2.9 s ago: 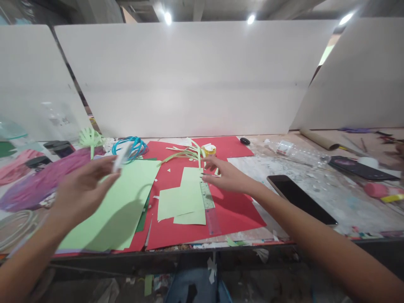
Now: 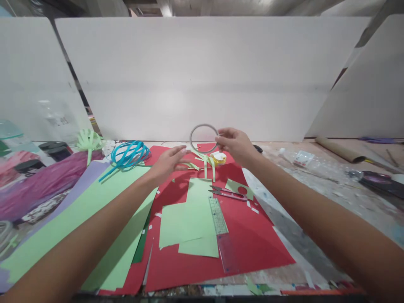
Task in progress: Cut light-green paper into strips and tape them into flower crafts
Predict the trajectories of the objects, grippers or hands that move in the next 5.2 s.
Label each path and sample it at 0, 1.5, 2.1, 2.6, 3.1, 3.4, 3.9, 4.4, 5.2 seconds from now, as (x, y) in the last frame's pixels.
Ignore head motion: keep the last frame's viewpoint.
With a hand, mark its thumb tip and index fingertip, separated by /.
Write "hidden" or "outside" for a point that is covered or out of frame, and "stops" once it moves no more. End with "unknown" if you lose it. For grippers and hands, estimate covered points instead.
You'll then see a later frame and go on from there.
thin white tape roll: (205, 139) (233, 165) (233, 167) (236, 165) (231, 160) (226, 163) (227, 165) (225, 165) (235, 167)
yellow tape roll: (218, 158) (218, 158) (218, 157) (221, 154) (219, 149) (214, 152) (213, 156) (211, 154) (211, 159)
light-green paper strip: (205, 164) (215, 139) (206, 157) (208, 159) (212, 160) (209, 162) (206, 152) (205, 153) (202, 156)
left hand: (187, 152)/(189, 150) (219, 132)/(220, 138) (202, 157)/(200, 161) (202, 158)/(198, 164) (208, 158)/(204, 161) (209, 157)/(204, 159) (207, 158)/(205, 159) (207, 161)/(205, 160) (178, 153)/(182, 152)
right hand: (214, 139)/(216, 134) (215, 162)/(216, 155) (217, 163)/(217, 152) (225, 152)/(228, 156) (219, 145)/(224, 141) (214, 151)/(217, 143) (212, 155)/(216, 146) (211, 153)/(216, 148) (234, 154)/(231, 153)

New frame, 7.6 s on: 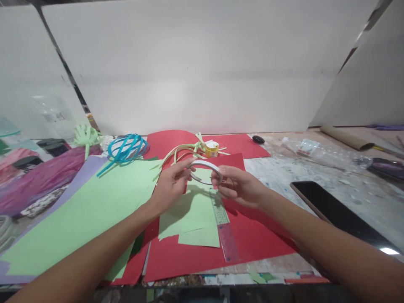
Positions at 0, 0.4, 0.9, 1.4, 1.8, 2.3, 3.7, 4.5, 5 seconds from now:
thin white tape roll: (205, 173) (202, 175) (206, 186) (205, 184) (201, 194) (194, 208) (206, 202) (200, 198) (202, 202)
pink thread snips: hidden hidden hidden hidden hidden hidden (221, 180) (220, 165) (214, 178)
left hand: (191, 172)/(196, 159) (192, 172)/(197, 162) (196, 189)/(209, 180) (193, 186)/(206, 180) (194, 177)/(202, 177) (205, 189)/(211, 179) (193, 191)/(208, 189) (189, 184)/(204, 177) (192, 183)/(201, 173)
right hand: (219, 172)/(214, 178) (216, 181)/(208, 183) (214, 193)/(206, 196) (209, 188)/(203, 190) (211, 186)/(217, 182) (209, 191)/(211, 193) (221, 182)/(229, 183) (219, 165)/(215, 172) (215, 182)/(206, 182)

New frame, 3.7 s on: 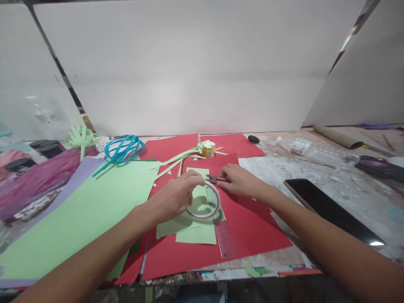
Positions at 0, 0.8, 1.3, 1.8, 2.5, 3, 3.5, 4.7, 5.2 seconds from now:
thin white tape roll: (203, 200) (197, 196) (198, 200) (199, 207) (200, 208) (199, 208) (180, 179) (109, 196) (109, 196)
pink thread snips: (218, 179) (216, 165) (211, 177) (211, 179) (212, 179) (213, 178) (217, 169) (226, 174) (220, 174)
left hand: (190, 190)/(204, 187) (186, 184)/(201, 176) (189, 183)/(198, 173) (192, 187)/(201, 173) (193, 187)/(201, 171) (192, 187)/(201, 169) (175, 166)/(179, 156) (203, 178)/(199, 174) (202, 182)/(198, 181)
right hand: (218, 181)/(226, 182) (216, 164)/(211, 171) (211, 181)/(203, 181) (211, 184)/(207, 191) (210, 183)/(205, 187) (210, 182)/(207, 188) (214, 173)/(208, 172) (212, 180)/(215, 178) (211, 179)/(215, 179)

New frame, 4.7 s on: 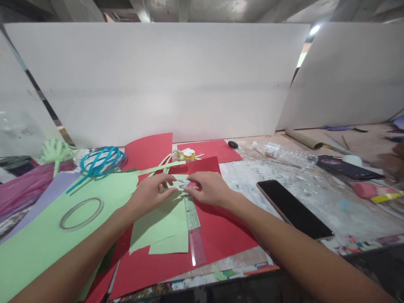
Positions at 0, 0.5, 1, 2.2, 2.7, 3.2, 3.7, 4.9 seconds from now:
pink thread snips: (189, 183) (184, 184) (183, 186) (203, 179) (203, 179) hidden hidden hidden
small light-green paper cutout: (179, 185) (178, 190) (178, 192) (168, 196) (179, 186) (185, 181) (184, 183) (181, 178)
left hand: (177, 188)/(175, 183) (176, 192)/(174, 191) (173, 189)/(175, 190) (167, 177)/(168, 180) (174, 168)/(176, 173) (175, 173)/(183, 177) (176, 174)/(183, 181) (179, 180)/(181, 177)
right hand: (186, 189)/(191, 186) (186, 188)/(191, 187) (185, 190)/(189, 187) (174, 204)/(173, 204) (182, 186)/(182, 189) (192, 178)/(183, 180) (191, 179)/(182, 179) (188, 174)/(190, 181)

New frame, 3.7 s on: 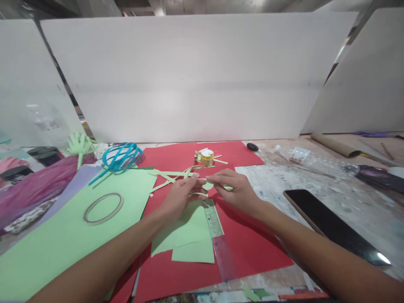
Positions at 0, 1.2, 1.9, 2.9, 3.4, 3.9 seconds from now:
left hand: (200, 175)/(206, 183) (203, 182)/(204, 178) (208, 185)/(208, 184) (212, 189)/(212, 189) stops
right hand: (216, 181)/(206, 180) (214, 177)/(216, 183) (212, 185)/(209, 189) stops

